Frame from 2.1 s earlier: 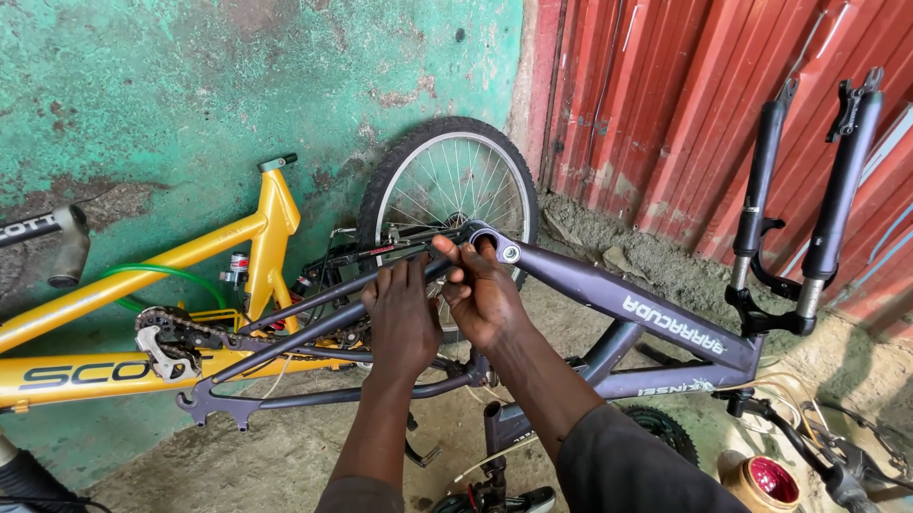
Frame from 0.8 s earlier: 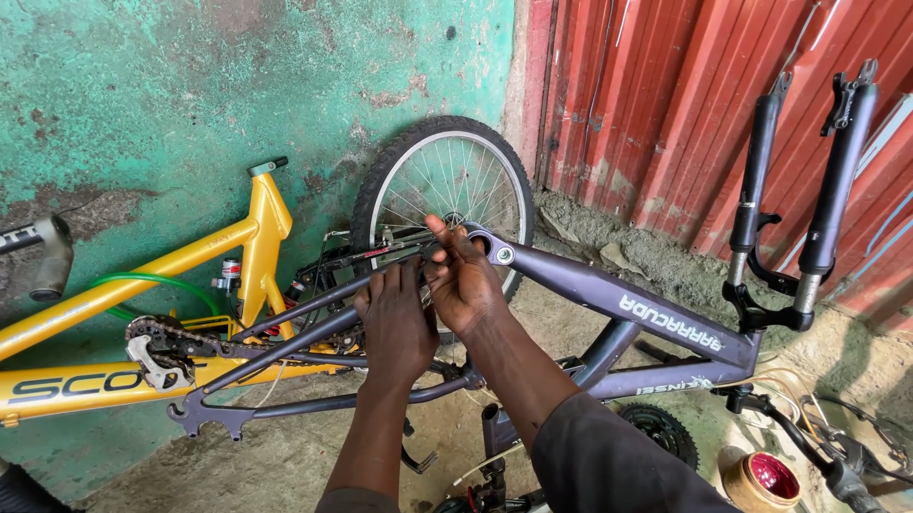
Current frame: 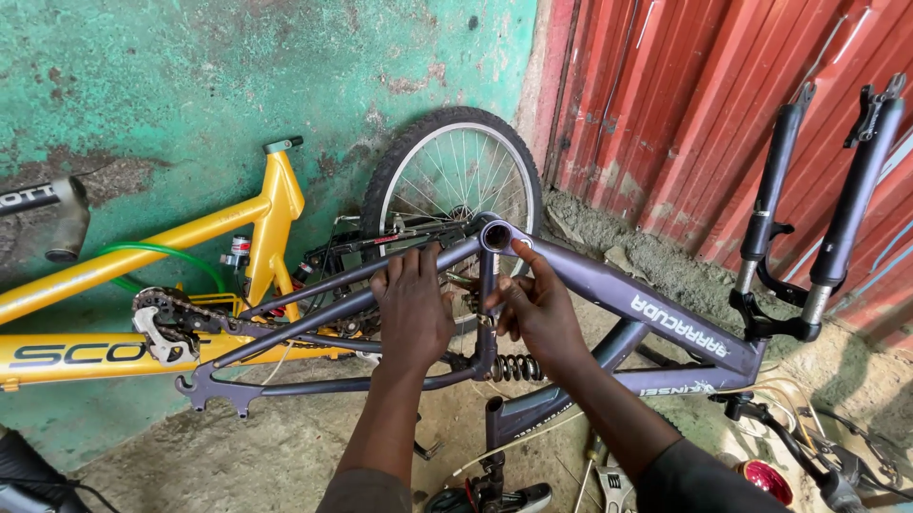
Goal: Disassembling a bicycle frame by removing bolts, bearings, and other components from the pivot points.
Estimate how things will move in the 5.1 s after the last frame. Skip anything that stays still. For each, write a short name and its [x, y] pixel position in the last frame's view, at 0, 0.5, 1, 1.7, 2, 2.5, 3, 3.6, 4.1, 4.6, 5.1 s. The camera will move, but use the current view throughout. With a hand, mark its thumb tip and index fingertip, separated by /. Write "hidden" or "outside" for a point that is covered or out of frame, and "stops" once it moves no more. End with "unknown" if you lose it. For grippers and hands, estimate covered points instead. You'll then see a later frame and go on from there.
purple Barracuda bicycle frame: [559, 262] [555, 265] [576, 265] [584, 272] [585, 270] [583, 272] [573, 266] [590, 273] [581, 270] [574, 266] [569, 264]
right hand: [505, 282]/[517, 245] [497, 292]/[497, 249] [499, 282]/[504, 247] [499, 282]/[506, 249] [497, 280]/[506, 251] [493, 282]/[504, 253] [488, 298]/[501, 250] [505, 283]/[509, 246] [485, 288]/[502, 254] [480, 282]/[493, 264] [466, 246]/[478, 251]

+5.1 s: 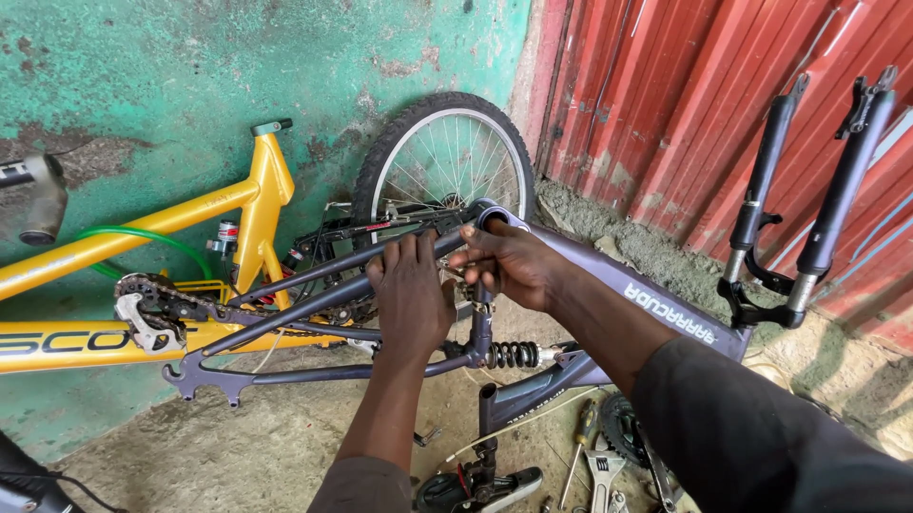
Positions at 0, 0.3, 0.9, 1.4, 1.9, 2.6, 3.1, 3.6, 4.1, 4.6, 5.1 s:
purple Barracuda bicycle frame: [564, 249] [561, 252] [563, 253] [562, 254] [593, 287] [569, 257] [575, 260] [577, 260] [584, 266] stops
left hand: [450, 278]/[433, 236] [449, 283]/[434, 237] [449, 281]/[433, 238] [448, 273]/[434, 240] [463, 312]/[455, 276] [455, 290]/[437, 248] [457, 287]/[436, 244] [461, 286]/[437, 245] [462, 288]/[438, 248] stops
right hand: [461, 229]/[473, 235] [461, 238]/[482, 228] [495, 288]/[506, 242] [589, 466]/[565, 433] [622, 416]/[602, 384] [509, 307]/[507, 236] [480, 283]/[500, 238] [480, 275]/[499, 246] [490, 283]/[504, 242] stops

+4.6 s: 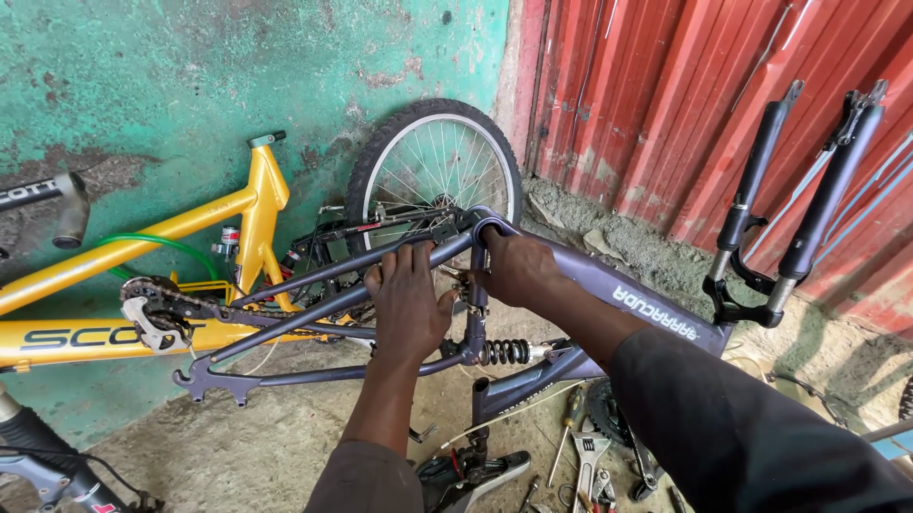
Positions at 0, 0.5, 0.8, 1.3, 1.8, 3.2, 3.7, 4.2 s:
purple Barracuda bicycle frame: [568, 264] [567, 265] [568, 267] [576, 276] [577, 279] [593, 293] stops
dirty brown rag: hidden hidden hidden hidden hidden [874, 509] outside [893, 503]
left hand: [454, 289]/[431, 250] [455, 291]/[433, 251] [458, 304]/[434, 256] [483, 316]/[465, 271] [491, 323]/[465, 267] [466, 370]/[464, 358] unknown
right hand: [476, 275]/[491, 247] [478, 276]/[491, 248] [482, 291]/[493, 250] [573, 209]/[565, 211] [533, 209]/[520, 226] [841, 405]/[824, 419] outside outside

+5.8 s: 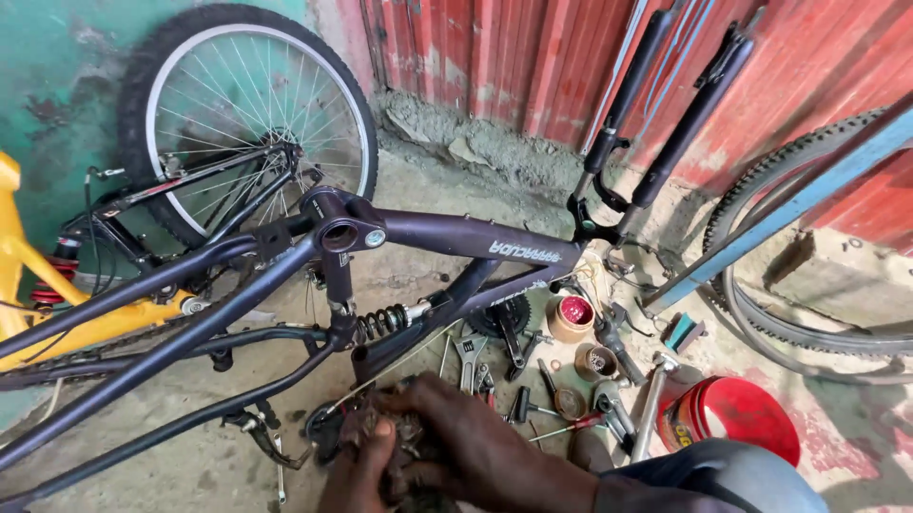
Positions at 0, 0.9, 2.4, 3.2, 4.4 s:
purple Barracuda bicycle frame: [425, 232] [425, 232] [425, 232] [437, 250] [441, 242]
dirty brown rag: [399, 445] [424, 385] [432, 422] [471, 397] [471, 397]
left hand: [377, 439]/[389, 417] [461, 438]/[408, 344] [430, 348]/[420, 343] [290, 312]/[245, 331] [297, 313]/[250, 306]
right hand: [400, 486]/[396, 412] [448, 378]/[451, 380] [429, 400]/[421, 384] [538, 275]/[541, 234] [444, 336]/[450, 298]

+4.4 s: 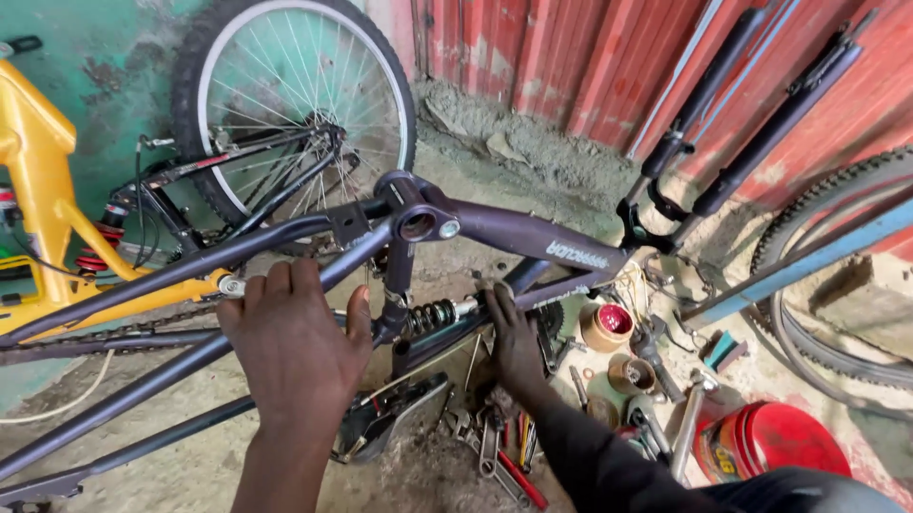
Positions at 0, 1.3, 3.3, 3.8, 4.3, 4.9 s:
dirty brown rag: [488, 382] [483, 402] [514, 436] stops
left hand: [358, 289]/[312, 279] [376, 292]/[327, 282] unknown
right hand: [485, 323]/[493, 286] [483, 387]/[491, 363] [474, 265]/[484, 221] [462, 263]/[476, 208] [457, 273]/[477, 206] [477, 297]/[493, 218]

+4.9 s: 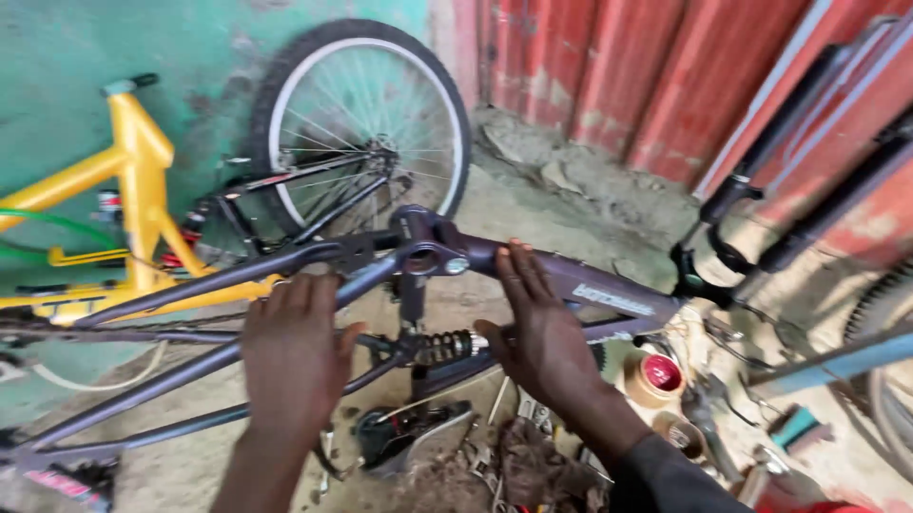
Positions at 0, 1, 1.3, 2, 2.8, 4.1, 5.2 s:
purple Barracuda bicycle frame: [492, 258] [507, 257] [505, 256] [497, 260] [522, 265] [508, 253] [483, 248]
dirty brown rag: [536, 467] [536, 467] [536, 467] [536, 467] [536, 467] hidden [528, 437]
left hand: [361, 331]/[329, 284] [371, 313]/[371, 321] [381, 311]/[379, 321] [332, 335]/[315, 321] [354, 292]/[318, 321] [356, 286]/[328, 302] [489, 431]/[478, 417]
right hand: [483, 328]/[504, 253] [475, 320]/[501, 258] [475, 319]/[499, 256] [477, 320]/[502, 257] [439, 339]/[442, 262] [406, 360]/[432, 261] [576, 474]/[578, 477]

